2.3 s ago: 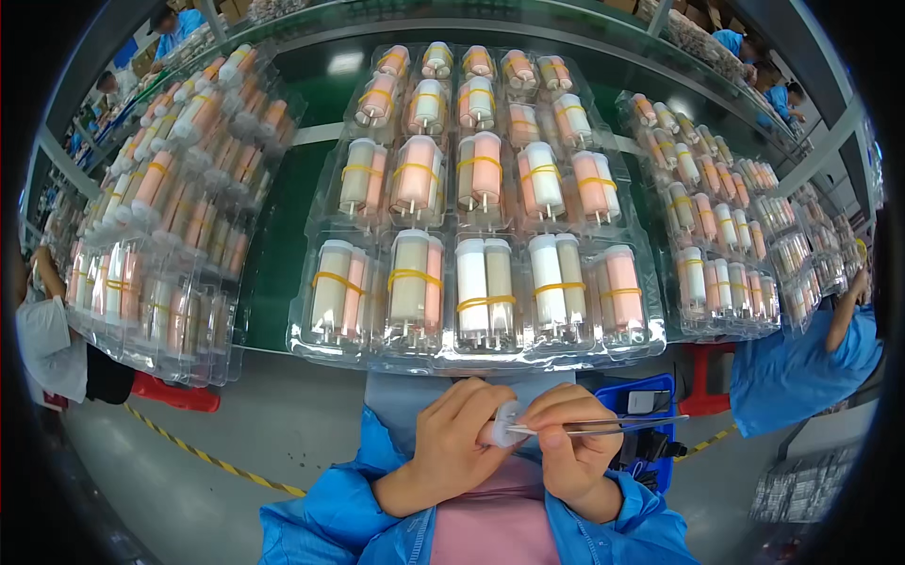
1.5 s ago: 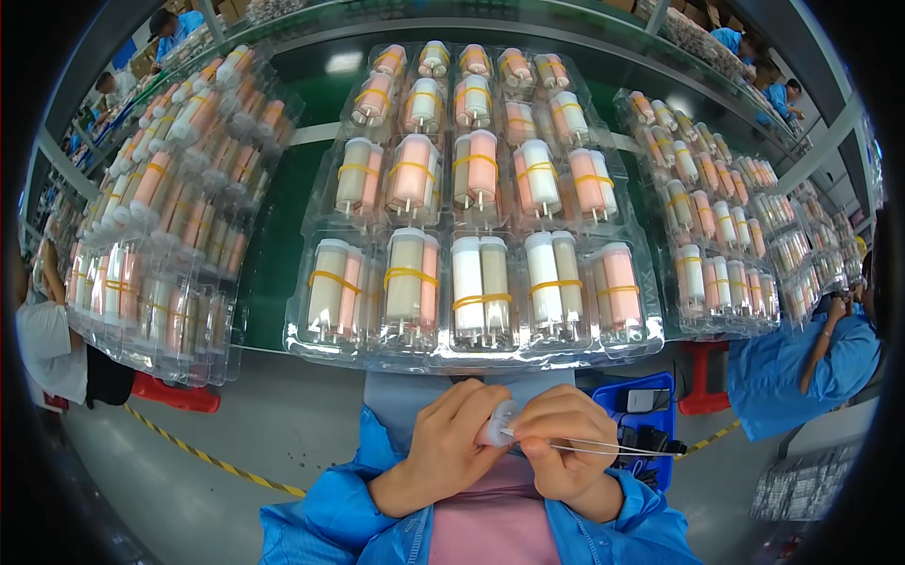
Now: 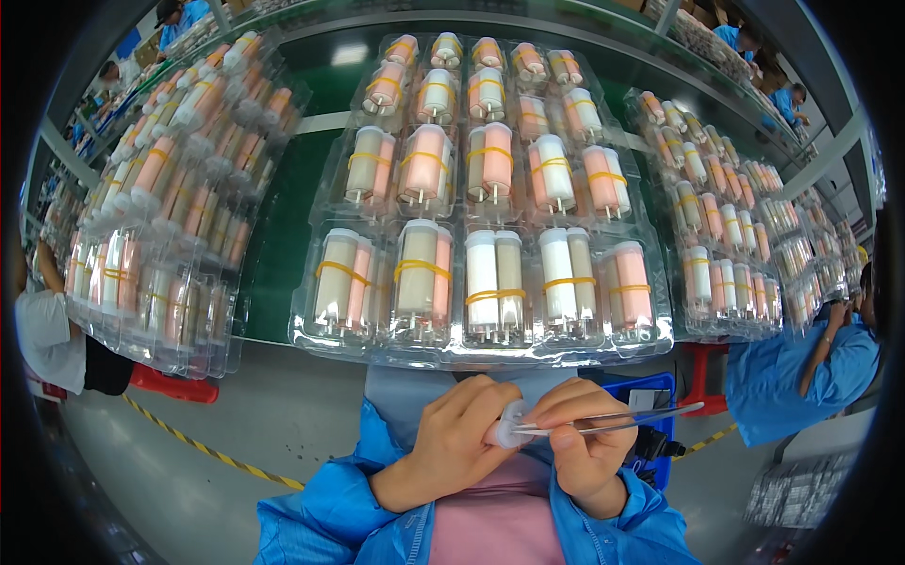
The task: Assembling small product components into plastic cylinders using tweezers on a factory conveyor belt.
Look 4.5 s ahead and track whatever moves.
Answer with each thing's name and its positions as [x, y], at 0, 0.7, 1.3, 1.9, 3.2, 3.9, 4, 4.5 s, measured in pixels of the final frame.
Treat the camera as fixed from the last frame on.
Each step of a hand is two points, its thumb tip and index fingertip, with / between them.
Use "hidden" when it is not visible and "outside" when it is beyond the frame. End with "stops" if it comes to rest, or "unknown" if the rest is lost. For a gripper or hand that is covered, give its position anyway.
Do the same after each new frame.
metal tweezers: [608, 421] [723, 400] [720, 401] [716, 396] [615, 433] [599, 431] [599, 431] [598, 422]
rubber-banded bundle of plastic cylinders: [506, 425] [380, 326] hidden hidden [539, 100] stops
rubber-banded bundle of plastic cylinders: [581, 112] [581, 112] [581, 112] [590, 104] [505, 428] stops
left hand: [526, 427]/[517, 396] [434, 415]/[435, 269] [549, 112]/[518, 60] [585, 122]/[572, 84] [533, 441]/[523, 416] [524, 415]/[512, 398] [525, 416]/[512, 398] [527, 415]/[518, 392]
right hand: [539, 430]/[544, 415] [707, 392]/[698, 373] [702, 390]/[698, 382] [697, 385]/[692, 378] [550, 447]/[548, 421] [529, 433]/[530, 415] [530, 432]/[531, 415] [532, 424]/[533, 415]

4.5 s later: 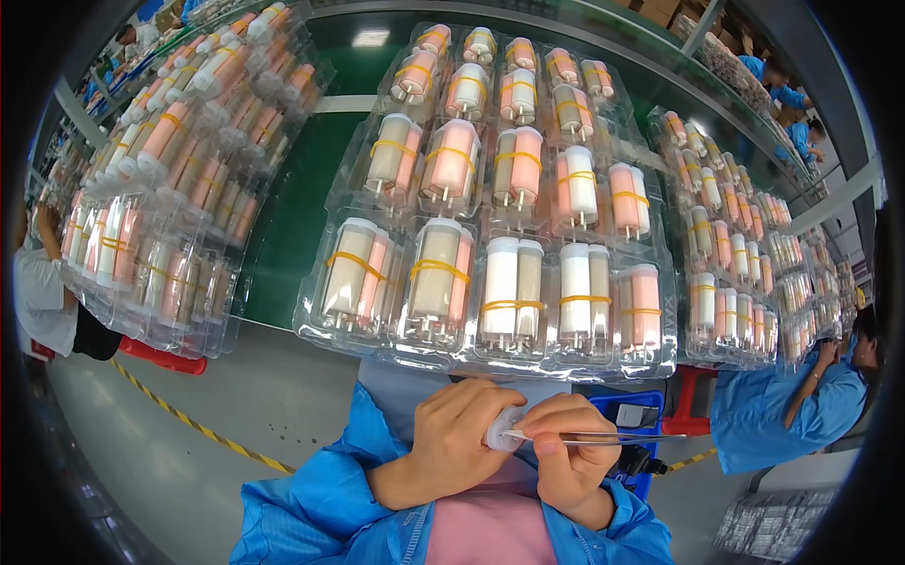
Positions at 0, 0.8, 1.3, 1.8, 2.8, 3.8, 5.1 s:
metal tweezers: [595, 438] [593, 439] [595, 440] [595, 436] [591, 447] [600, 443] [596, 459]
right hand: [531, 433]/[533, 425] [524, 434]/[530, 422] [518, 437]/[525, 430] [534, 438]/[534, 425] [519, 445]/[528, 433] [533, 436]/[536, 423] [512, 436]/[523, 428]

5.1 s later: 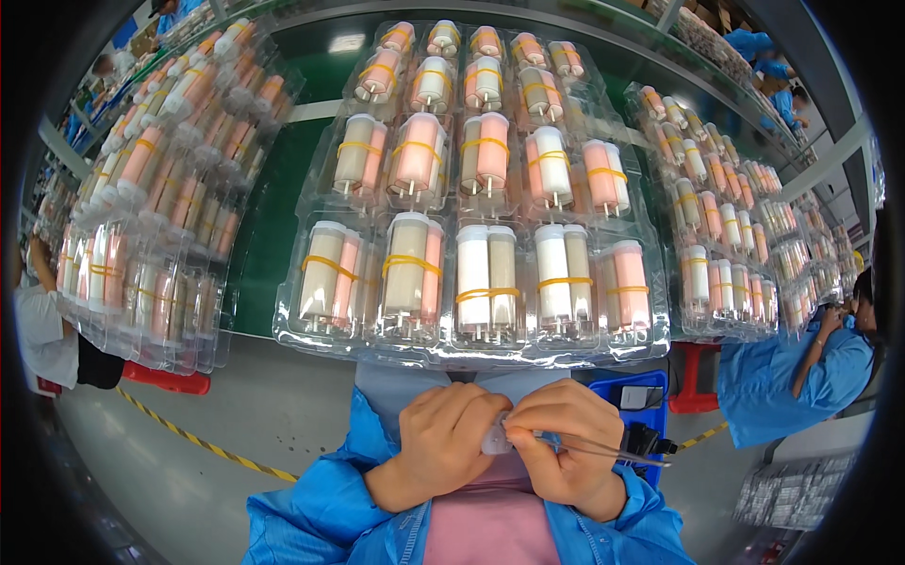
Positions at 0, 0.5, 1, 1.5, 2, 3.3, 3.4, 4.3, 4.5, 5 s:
metal tweezers: [594, 448] [604, 428] [616, 416] [616, 431] [614, 442] [597, 433] stops
rubber-banded bundle of plastic cylinders: [495, 434] [488, 431] [514, 422] [516, 431] [516, 431] [499, 425] stops
left hand: [510, 420]/[502, 403] [518, 425]/[501, 405] [528, 449]/[530, 386] [527, 461]/[529, 396] [522, 452]/[529, 390] [520, 429]/[514, 401] [521, 427]/[514, 402] [521, 427]/[515, 399] [521, 426]/[515, 398] [513, 424]/[513, 398]
right hand: [505, 429]/[515, 420] [542, 433]/[545, 414] [566, 420]/[559, 400] [551, 434]/[552, 417] [537, 434]/[545, 420] [523, 435]/[528, 422] [521, 435]/[527, 422] [523, 432]/[529, 419] [521, 432]/[528, 419] [510, 435]/[519, 425]

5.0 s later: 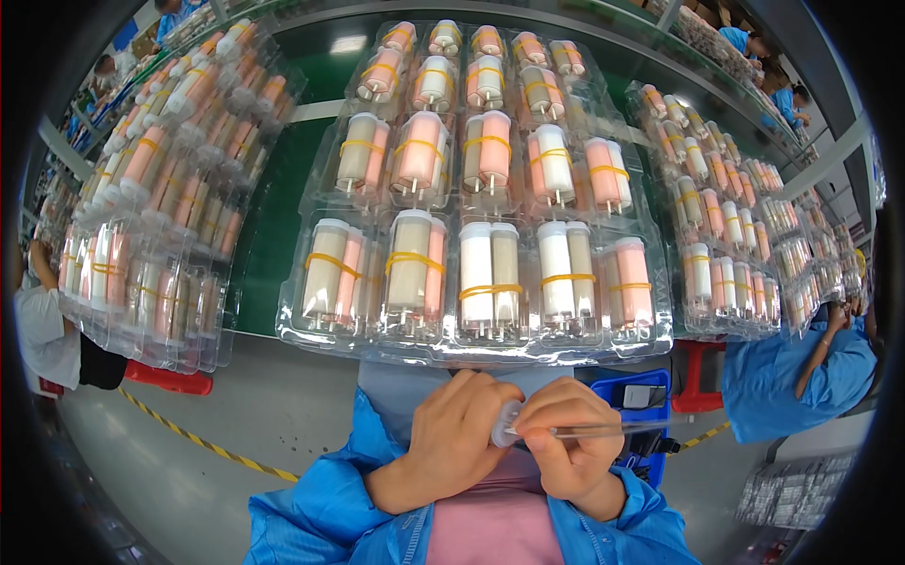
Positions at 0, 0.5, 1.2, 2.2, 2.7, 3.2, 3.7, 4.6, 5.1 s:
metal tweezers: [602, 429] [607, 419] [592, 437] [602, 422] [602, 421] [603, 416] [602, 428] [619, 482] [620, 479]
rubber-banded bundle of plastic cylinders: [505, 424] [497, 419] [499, 422] [502, 428] [503, 429] [503, 428] [503, 435] [494, 473] [496, 476]
left hand: [516, 422]/[516, 395] [517, 423]/[515, 391] [518, 425]/[516, 393] [533, 430]/[516, 405] [536, 432]/[517, 406] [540, 436]/[520, 407] [528, 438]/[514, 410] [538, 489]/[519, 453] [534, 492]/[519, 455]
right hand: [513, 432]/[523, 423] [532, 429]/[536, 414] [513, 437]/[522, 423] [534, 429]/[535, 411] [529, 424]/[532, 410] [531, 420]/[536, 408] [519, 430]/[525, 420] [529, 487]/[536, 473] [528, 491]/[534, 478]

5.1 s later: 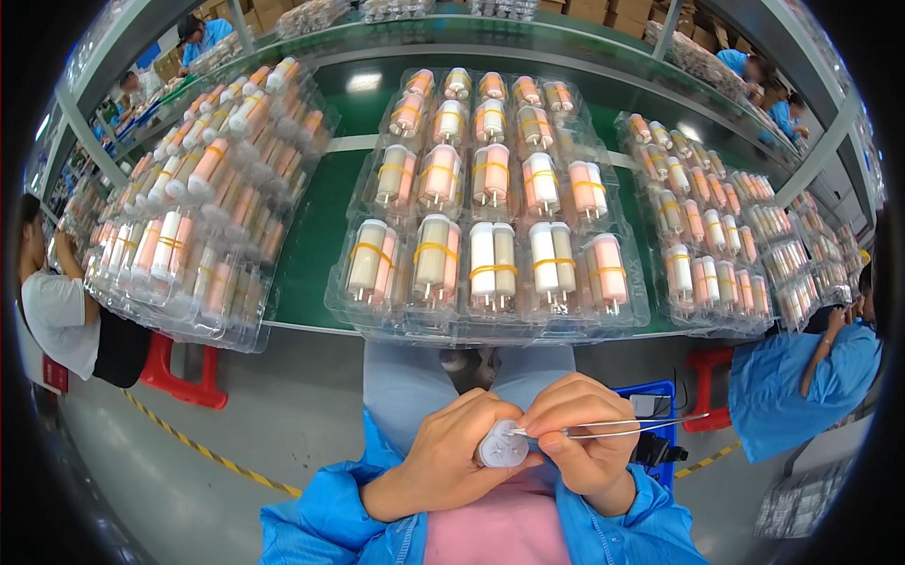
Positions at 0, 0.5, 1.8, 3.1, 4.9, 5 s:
metal tweezers: [609, 428] [601, 415] [572, 499] [586, 395] stops
rubber-banded bundle of plastic cylinders: [502, 444] [499, 435] [502, 417] [504, 421] [503, 407] [503, 407]
left hand: [537, 462]/[521, 422] [531, 453]/[517, 411] [533, 431]/[519, 392] [530, 433]/[522, 396] [523, 409]/[513, 381] [522, 409]/[512, 381]
right hand: [528, 440]/[532, 428] [518, 427]/[527, 416] [534, 499]/[535, 478] [528, 414]/[531, 395] [518, 406]/[527, 394] [518, 406]/[527, 394]

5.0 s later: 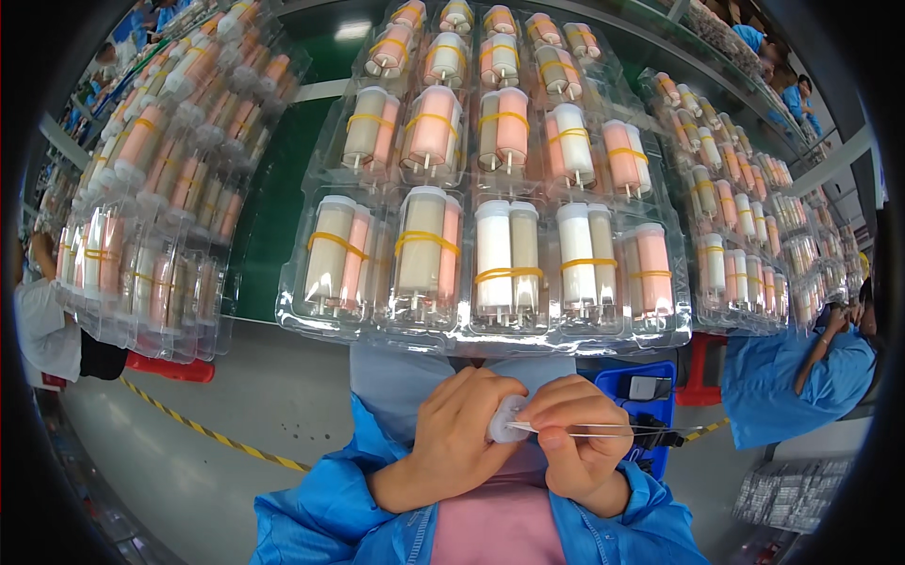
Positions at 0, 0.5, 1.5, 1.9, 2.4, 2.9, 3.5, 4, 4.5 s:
metal tweezers: [602, 429] [598, 438] [608, 424] [610, 416] [609, 419] [608, 423] [609, 417] [612, 406] [608, 429]
left hand: [528, 419]/[519, 392] [523, 421]/[517, 390] [534, 428]/[520, 397] [544, 438]/[521, 401] [541, 437]/[521, 403] [541, 437]/[520, 403] [537, 440]/[517, 400] [542, 444]/[519, 403] [531, 438]/[517, 399]
right hand: [528, 432]/[539, 417] [511, 434]/[528, 418] [533, 429]/[542, 411] [537, 421]/[544, 402] [530, 419]/[541, 403] [528, 421]/[539, 405] [530, 419]/[540, 407] [539, 413]/[544, 404] [523, 418]/[533, 411]

